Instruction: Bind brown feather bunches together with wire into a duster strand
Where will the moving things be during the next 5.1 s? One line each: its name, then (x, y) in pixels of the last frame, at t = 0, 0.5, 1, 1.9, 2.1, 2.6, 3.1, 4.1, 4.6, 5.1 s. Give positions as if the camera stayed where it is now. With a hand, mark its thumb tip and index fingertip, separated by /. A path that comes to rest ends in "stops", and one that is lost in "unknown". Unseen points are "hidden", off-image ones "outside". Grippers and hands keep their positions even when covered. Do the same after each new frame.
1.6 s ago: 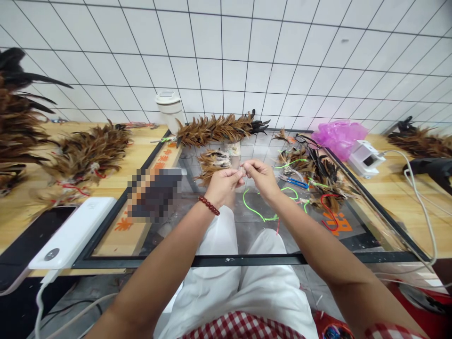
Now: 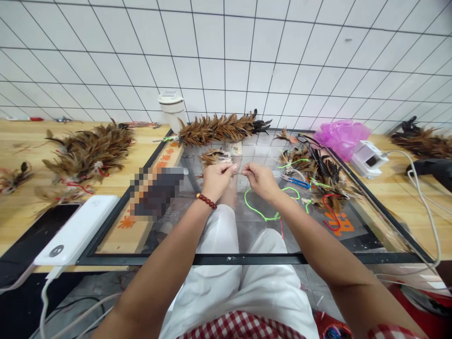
small brown feather bunch: (230, 174) (234, 178) (233, 181) (231, 179) (230, 180) (233, 181) (232, 184) (212, 168) (193, 159) (231, 177)
left hand: (238, 167)/(238, 168) (246, 168)/(242, 174) (246, 171)/(243, 174) (240, 167)/(237, 170) (239, 166)/(237, 169) (244, 168)/(241, 174) (247, 173)/(240, 180) (214, 151)/(215, 156) (193, 143)/(197, 148) (237, 171)/(240, 172)
right hand: (245, 172)/(242, 174) (248, 163)/(247, 163) (242, 170)/(245, 165) (247, 170)/(248, 172) (243, 173)/(245, 176) (240, 169)/(242, 172) (242, 174)/(241, 172) (245, 177)/(235, 172) (241, 184)/(236, 182) (240, 178)/(237, 179)

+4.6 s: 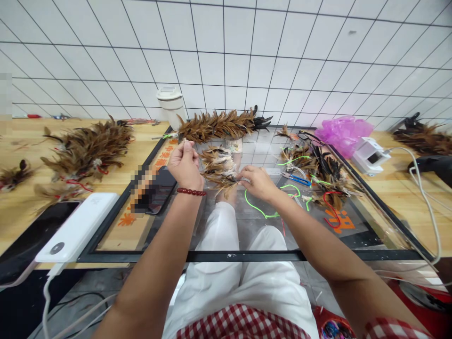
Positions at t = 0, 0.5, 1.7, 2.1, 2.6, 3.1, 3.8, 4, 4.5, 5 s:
small brown feather bunch: (193, 156) (231, 175) (229, 181) (227, 180) (231, 183) (230, 182) (227, 180) (228, 180) (233, 186) (225, 168)
left hand: (192, 140)/(196, 145) (237, 168)/(240, 170) (240, 167)/(239, 172) (237, 164)/(236, 167) (244, 170)/(241, 177) (241, 167)/(239, 173) (235, 161)/(235, 166) (234, 161)/(234, 165) (244, 170)/(244, 177) (224, 150)/(224, 154)
right hand: (241, 182)/(236, 180) (240, 176)/(237, 176) (243, 164)/(241, 161) (244, 167)/(246, 171) (246, 164)/(241, 157) (243, 166)/(240, 156) (236, 183)/(237, 174) (237, 177)/(238, 176) (242, 169)/(243, 172) (232, 181)/(229, 179)

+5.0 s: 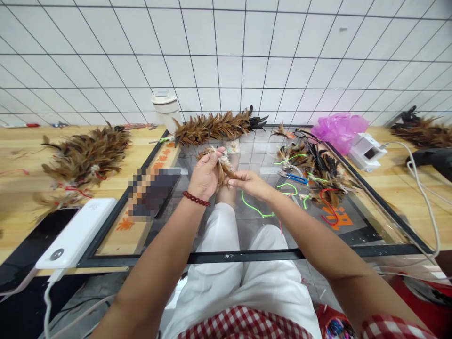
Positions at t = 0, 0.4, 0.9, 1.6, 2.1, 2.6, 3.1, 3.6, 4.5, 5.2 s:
small brown feather bunch: (220, 169) (217, 176) (227, 187) (230, 181) (229, 180) (230, 178) (229, 178) (230, 180) (232, 185) (232, 185)
left hand: (218, 151)/(218, 156) (220, 154)/(220, 159) (244, 173)/(242, 179) (240, 167)/(239, 173) (241, 167)/(240, 173) (241, 167)/(238, 172) (241, 167)/(237, 174) (243, 169)/(240, 175) (244, 172)/(244, 177) (242, 171)/(240, 177)
right hand: (227, 182)/(225, 181) (241, 164)/(237, 163) (239, 169)/(237, 170) (243, 162)/(235, 154) (242, 166)/(236, 152) (241, 168)/(233, 155) (238, 168)/(239, 166) (242, 168)/(239, 171) (240, 166)/(240, 170) (240, 172)/(233, 164)

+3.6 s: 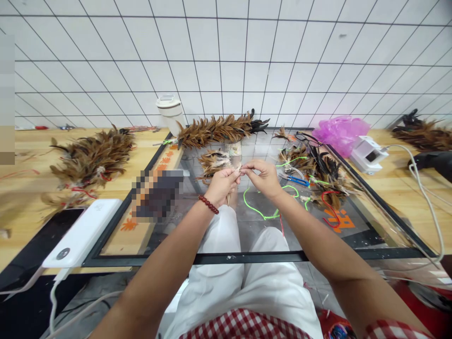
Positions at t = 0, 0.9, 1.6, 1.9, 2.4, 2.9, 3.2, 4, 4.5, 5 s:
small brown feather bunch: (232, 182) (234, 186) (234, 186) (238, 191) (229, 181) (231, 192) (230, 190) (235, 193) (235, 183) (232, 184)
neon green binding wire: (249, 206) (249, 206) (249, 206) (249, 206) (249, 207) (246, 169) (243, 177) (248, 173) (238, 174) (241, 172)
left hand: (245, 171)/(242, 177) (246, 173)/(246, 179) (244, 173)/(242, 178) (248, 173)/(248, 179) (233, 162)/(234, 168) (245, 171)/(241, 177) (242, 170)/(238, 177) (252, 177)/(250, 185) (239, 177)/(239, 184) (238, 164)/(239, 172)
right hand: (243, 170)/(241, 173) (242, 168)/(242, 172) (242, 173)/(235, 166) (242, 169)/(244, 173) (245, 194)/(241, 194) (253, 166)/(250, 168) (249, 176)/(248, 179) (244, 173)/(244, 174) (242, 175)/(239, 178) (246, 166)/(243, 161)

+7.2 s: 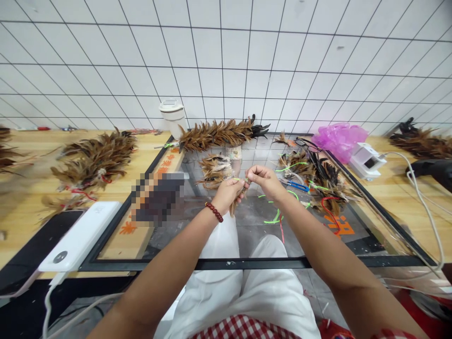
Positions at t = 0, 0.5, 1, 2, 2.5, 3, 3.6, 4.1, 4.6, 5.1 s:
small brown feather bunch: (236, 198) (232, 182) (235, 180) (242, 177) (243, 171) (244, 171) (248, 170) (251, 167) (275, 151) (292, 162)
neon green binding wire: (242, 181) (240, 178) (238, 179) (241, 179) (241, 179) (241, 178) (235, 177) (235, 178) (254, 165) (280, 174)
left hand: (248, 180)/(248, 187) (242, 179)/(242, 181) (238, 178)/(240, 177) (239, 179)/(243, 178) (240, 178)/(244, 178) (238, 178)/(242, 178) (232, 170)/(227, 173) (232, 166)/(228, 171) (253, 188)/(248, 190) (242, 173)/(238, 174)
right hand: (248, 175)/(250, 179) (242, 182)/(244, 180) (240, 180)/(240, 183) (242, 180)/(242, 180) (244, 178)/(243, 179) (244, 176)/(243, 177) (245, 184)/(245, 186) (245, 173)/(244, 169) (270, 154)/(268, 157) (302, 152)/(304, 147)

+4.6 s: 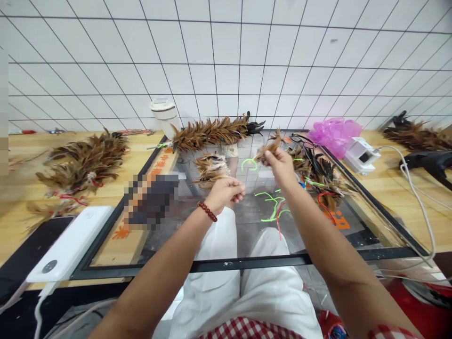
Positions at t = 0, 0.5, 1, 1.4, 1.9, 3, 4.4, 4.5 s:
small brown feather bunch: (270, 149) (287, 159) stops
neon green binding wire: (249, 164) (275, 171) stops
brown feather tuft with pale quills: hidden hidden (214, 165) (229, 173) (221, 172) (225, 175) (221, 172) (221, 172)
left hand: (249, 187)/(244, 189) (237, 173)/(233, 173) (210, 162)/(210, 162) (229, 177)/(235, 171) (219, 169)/(222, 169) (233, 174)/(233, 174) (218, 171)/(220, 170) (218, 171)/(220, 170)
right hand: (264, 152)/(263, 155) (297, 149)/(299, 144) (234, 177)/(230, 176) (238, 175)/(235, 176) (233, 185)/(232, 184) (237, 173)/(234, 174) (235, 189)/(232, 192) (237, 190)/(233, 191)

